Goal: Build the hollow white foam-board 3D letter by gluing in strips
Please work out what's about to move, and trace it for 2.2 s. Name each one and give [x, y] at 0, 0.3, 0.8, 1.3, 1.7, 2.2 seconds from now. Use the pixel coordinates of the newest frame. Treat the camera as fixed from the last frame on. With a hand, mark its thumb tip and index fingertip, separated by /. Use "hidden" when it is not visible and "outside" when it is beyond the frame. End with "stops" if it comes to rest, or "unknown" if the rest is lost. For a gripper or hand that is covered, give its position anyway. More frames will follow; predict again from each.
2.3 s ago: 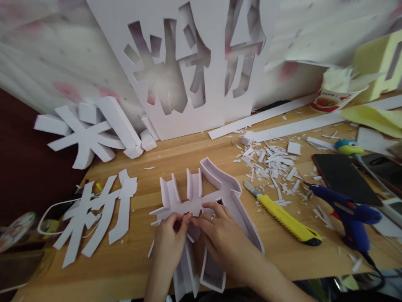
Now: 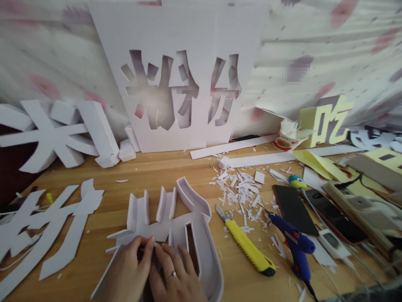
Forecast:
hollow white foam-board 3D letter: [171, 237] [171, 236] [171, 235] [170, 243] [164, 242] [166, 243]
left hand: [153, 238]/[152, 249] [153, 238]/[152, 249] [153, 238]/[152, 249] [140, 230]/[150, 245] [141, 230]/[151, 245] [157, 234]/[152, 250]
right hand: [152, 273]/[145, 253] [153, 271]/[146, 251] [155, 269]/[146, 250] outside/[147, 254] [148, 289]/[163, 239] [158, 280]/[165, 235]

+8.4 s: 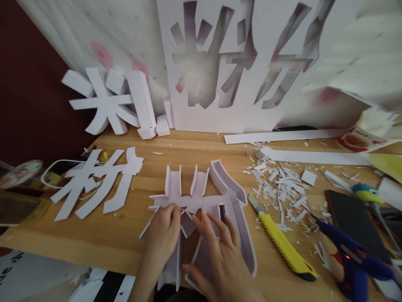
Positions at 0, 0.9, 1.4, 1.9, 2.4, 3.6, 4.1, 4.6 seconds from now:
left hand: [178, 207]/[183, 218] [176, 208]/[185, 211] [178, 213]/[184, 211] [178, 212]/[184, 210] [177, 215]/[183, 213] [180, 214]/[185, 220] [178, 217]/[184, 219] [176, 211]/[180, 205]
right hand: [193, 257]/[199, 214] [191, 257]/[189, 227] unknown

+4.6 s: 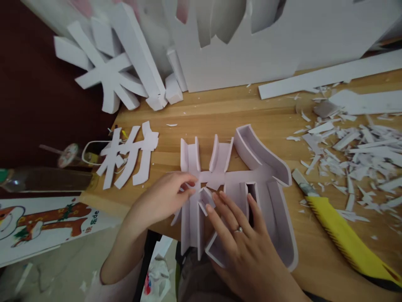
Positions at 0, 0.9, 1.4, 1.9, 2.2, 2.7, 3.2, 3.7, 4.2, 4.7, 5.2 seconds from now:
left hand: [194, 190]/[200, 183] [193, 191]/[199, 195] [196, 193]/[206, 191] [197, 192]/[207, 191] [196, 190]/[203, 189] [190, 194]/[197, 196] [199, 194]/[196, 200] [198, 194]/[195, 202] [199, 195]/[195, 202] [201, 197]/[205, 189] [201, 193]/[210, 189]
right hand: [205, 252]/[203, 207] [204, 245]/[203, 211] [210, 230]/[200, 212] [207, 236]/[198, 215] [208, 232]/[201, 212] [214, 230]/[198, 213] [214, 237]/[198, 209] [213, 241]/[200, 206] [206, 247]/[199, 208] [205, 256]/[201, 206] [205, 249]/[204, 207]

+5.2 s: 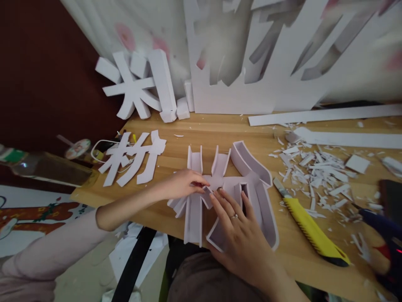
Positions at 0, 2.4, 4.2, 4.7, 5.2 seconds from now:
left hand: [203, 191]/[211, 188] [197, 191]/[216, 179] [177, 197]/[182, 199] [163, 184]/[169, 169] [151, 177]/[203, 167]
right hand: [206, 238]/[209, 196] [214, 234]/[208, 198] [242, 225]/[265, 207] [239, 236]/[275, 216] [243, 234]/[272, 215]

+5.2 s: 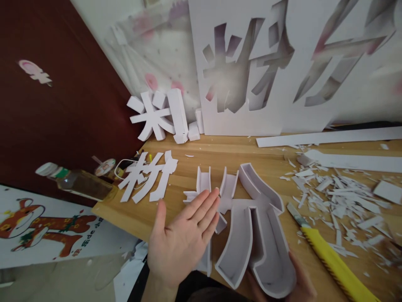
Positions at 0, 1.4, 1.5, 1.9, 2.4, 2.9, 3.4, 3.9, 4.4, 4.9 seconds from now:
left hand: [164, 197]/[209, 191] [212, 229]/[214, 207] [212, 229]/[214, 209] [213, 227]/[220, 208] [212, 227]/[214, 199] [221, 227]/[219, 201] [212, 224]/[214, 203] [210, 223]/[214, 205] [207, 220]/[215, 211] [212, 223]/[215, 211]
right hand: [256, 267]/[287, 246] [257, 271]/[290, 251] [253, 270]/[288, 251] [252, 270]/[286, 249] [258, 271]/[289, 253] [255, 272]/[287, 253] [254, 271]/[282, 249] [257, 273]/[283, 251] [261, 274]/[283, 252] [259, 278]/[278, 256]

